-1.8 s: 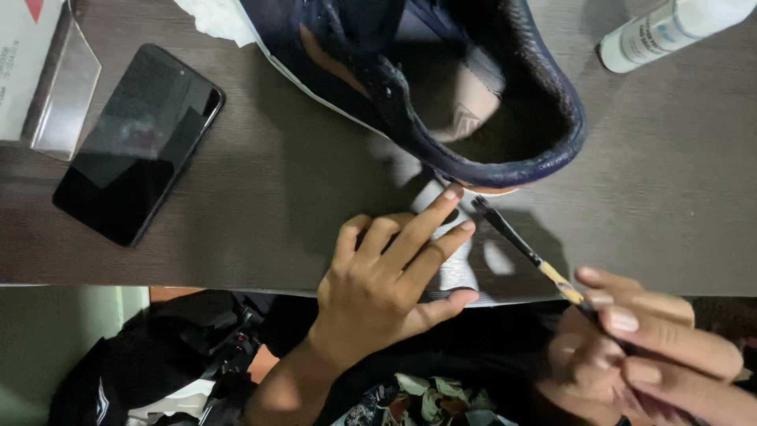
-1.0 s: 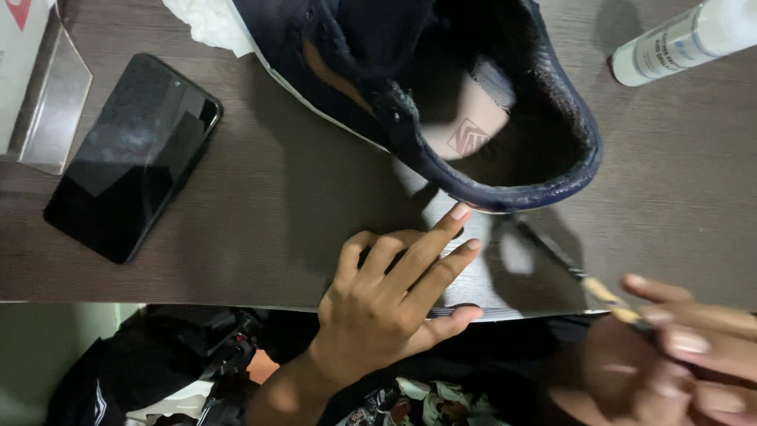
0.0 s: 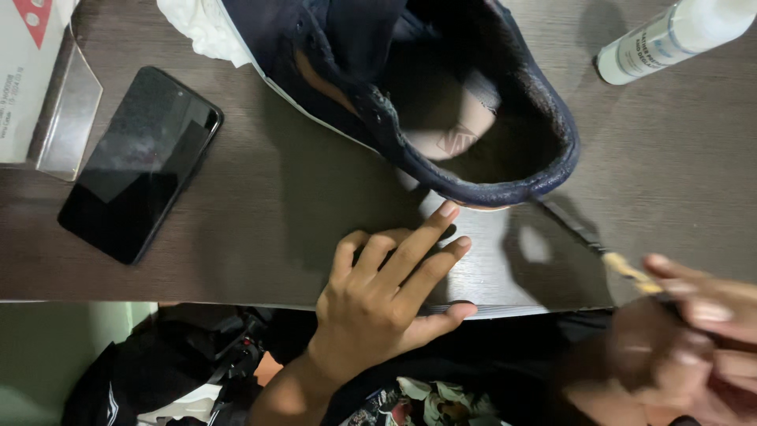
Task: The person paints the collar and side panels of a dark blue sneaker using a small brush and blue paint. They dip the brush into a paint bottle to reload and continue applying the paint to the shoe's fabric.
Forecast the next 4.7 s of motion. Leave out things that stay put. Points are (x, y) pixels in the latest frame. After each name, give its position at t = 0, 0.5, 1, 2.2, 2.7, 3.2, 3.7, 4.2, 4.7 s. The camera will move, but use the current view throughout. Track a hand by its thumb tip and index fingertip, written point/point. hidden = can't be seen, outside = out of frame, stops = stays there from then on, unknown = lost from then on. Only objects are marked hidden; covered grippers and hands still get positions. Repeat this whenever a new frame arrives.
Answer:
dark blue sneaker: (405, 85) (405, 85) (405, 85) (383, 66) (370, 129) (370, 129) (370, 129) (401, 149) (402, 151)
black paintbrush with taped handle: (633, 275) (655, 248) (738, 228) (712, 222) (732, 223) (724, 214) (676, 277) (528, 334) (566, 320)
left hand: (484, 302)/(459, 242) (486, 300)/(460, 242) (515, 311)/(423, 281) (482, 222)/(542, 39) outside (467, 425)/(400, 302) (272, 247)/(250, 220) (461, 262)/(321, 234) (458, 266)/(325, 239)
right hand: (688, 352)/(698, 335) (712, 301)/(728, 302) outside outside outside outside (724, 335)/(744, 326) (558, 381)/(601, 413) (620, 364)/(644, 375)

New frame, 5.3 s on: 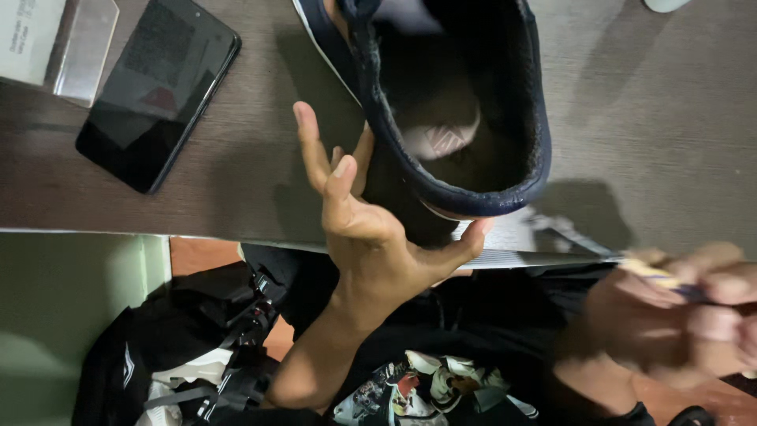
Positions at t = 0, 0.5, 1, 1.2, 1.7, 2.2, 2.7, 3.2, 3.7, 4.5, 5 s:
dark blue sneaker: (435, 71) (430, 66) (430, 60) (430, 60) (424, 59) (426, 58) (429, 58) (421, 71) (429, 91) (445, 108) (446, 114)
black paintbrush with taped handle: (651, 273) (636, 222) (678, 217) (656, 206) (646, 211) (667, 211) (674, 256) (667, 272) (642, 253) (655, 208) (648, 229)
left hand: (492, 216)/(351, 162) (489, 217)/(352, 162) (502, 216)/(353, 162) (501, 228)/(352, 161) (500, 224)/(354, 165) (501, 224)/(357, 162) (496, 224)/(352, 163) (492, 217)/(354, 165) (493, 223)/(351, 170) (497, 225)/(360, 166) (499, 224)/(357, 169)
right hand: (719, 323)/(727, 317) (707, 244)/(727, 254) (754, 249)/(740, 222) (736, 225)/(751, 218) (721, 229)/(733, 227) (755, 230)/(741, 208) (756, 290)/outside (730, 322)/(752, 350) (702, 300)/(735, 314) (715, 238)/(728, 246) (707, 264)/(716, 269)

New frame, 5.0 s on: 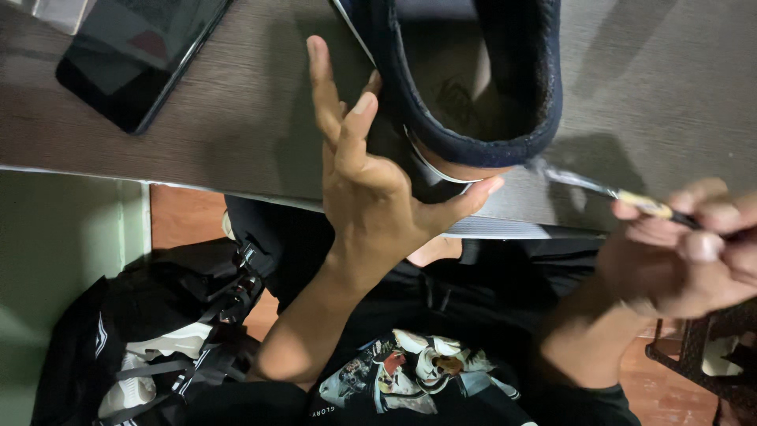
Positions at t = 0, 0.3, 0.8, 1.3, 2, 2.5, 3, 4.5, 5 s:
dark blue sneaker: (464, 57) (465, 58) (466, 57) (463, 56) (462, 54) (459, 45) (456, 46) outside outside
black paintbrush with taped handle: (645, 205) (637, 202) (651, 193) (633, 192) (629, 191) (642, 203) (640, 200) (652, 200) (683, 274)
right hand: (699, 239)/(708, 245) (690, 235)/(704, 242) (701, 229)/(717, 227) (690, 228)/(715, 242) (690, 224)/(728, 218) (695, 240)/(733, 237) (699, 234)/(726, 243) (719, 241)/(735, 254) (717, 298)/(682, 275)

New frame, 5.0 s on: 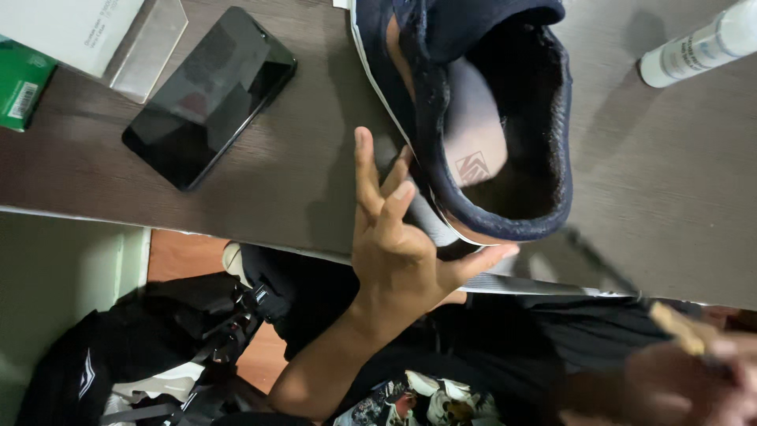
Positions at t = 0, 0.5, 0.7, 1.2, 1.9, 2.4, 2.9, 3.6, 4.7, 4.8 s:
black paintbrush with taped handle: (677, 329) (655, 329) (627, 302) (639, 280) (618, 262) (652, 264) (625, 244) (633, 221) (625, 247) (649, 232)
left hand: (520, 244)/(408, 186) (516, 247)/(407, 193) (518, 250)/(408, 194) (509, 246)/(404, 192) (513, 246)/(411, 190) (515, 248)/(416, 191) (517, 257)/(420, 194) stops
right hand: (710, 354)/(676, 330) (731, 363)/(713, 358) (719, 365)/(687, 358) (717, 319)/(707, 338) (682, 286)/(714, 307) (701, 283)/(730, 303) (688, 263)/(721, 275) (686, 245)/(708, 256) (687, 263)/(718, 277) (705, 260)/(730, 276)

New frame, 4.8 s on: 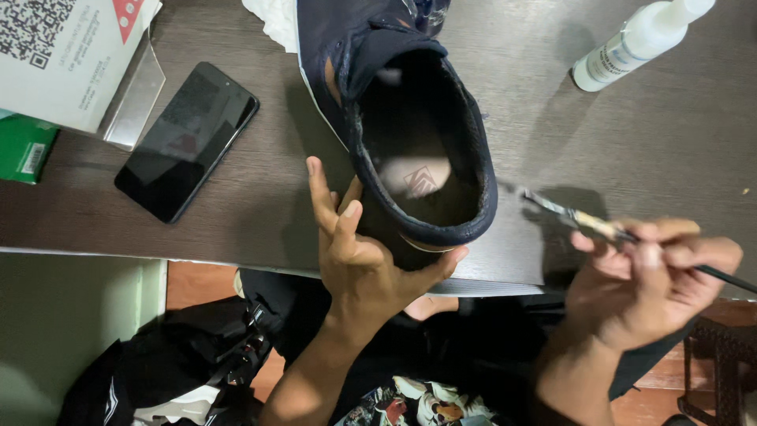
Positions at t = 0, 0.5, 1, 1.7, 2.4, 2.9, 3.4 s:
black paintbrush with taped handle: (596, 225) (575, 247) (578, 240) (493, 302) (507, 302) (589, 305) (567, 320)
left hand: (465, 252)/(358, 207) (463, 253)/(355, 206) (462, 249)/(352, 212) stops
right hand: (646, 248)/(672, 261) (631, 261)/(663, 272) (652, 252)/(685, 265) (514, 344)/(522, 344) (519, 346)/(544, 368) (651, 362)/(628, 345) (615, 342)/(669, 333)

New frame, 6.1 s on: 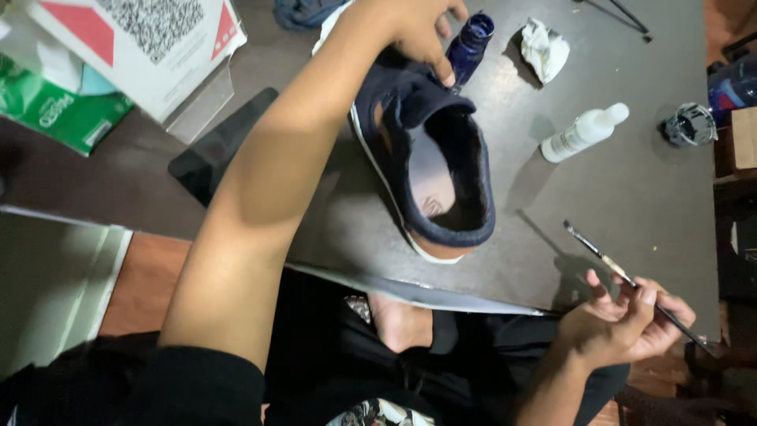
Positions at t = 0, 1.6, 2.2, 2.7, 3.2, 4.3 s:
black paintbrush with taped handle: (615, 267) hidden (593, 139) (643, 89) (660, 80) (712, 97)
blue paint bottle: (468, 50) outside outside outside outside (534, 30)
left hand: (450, 86)/(461, 18) outside (574, 8)/outside outside outside (512, 63)/outside

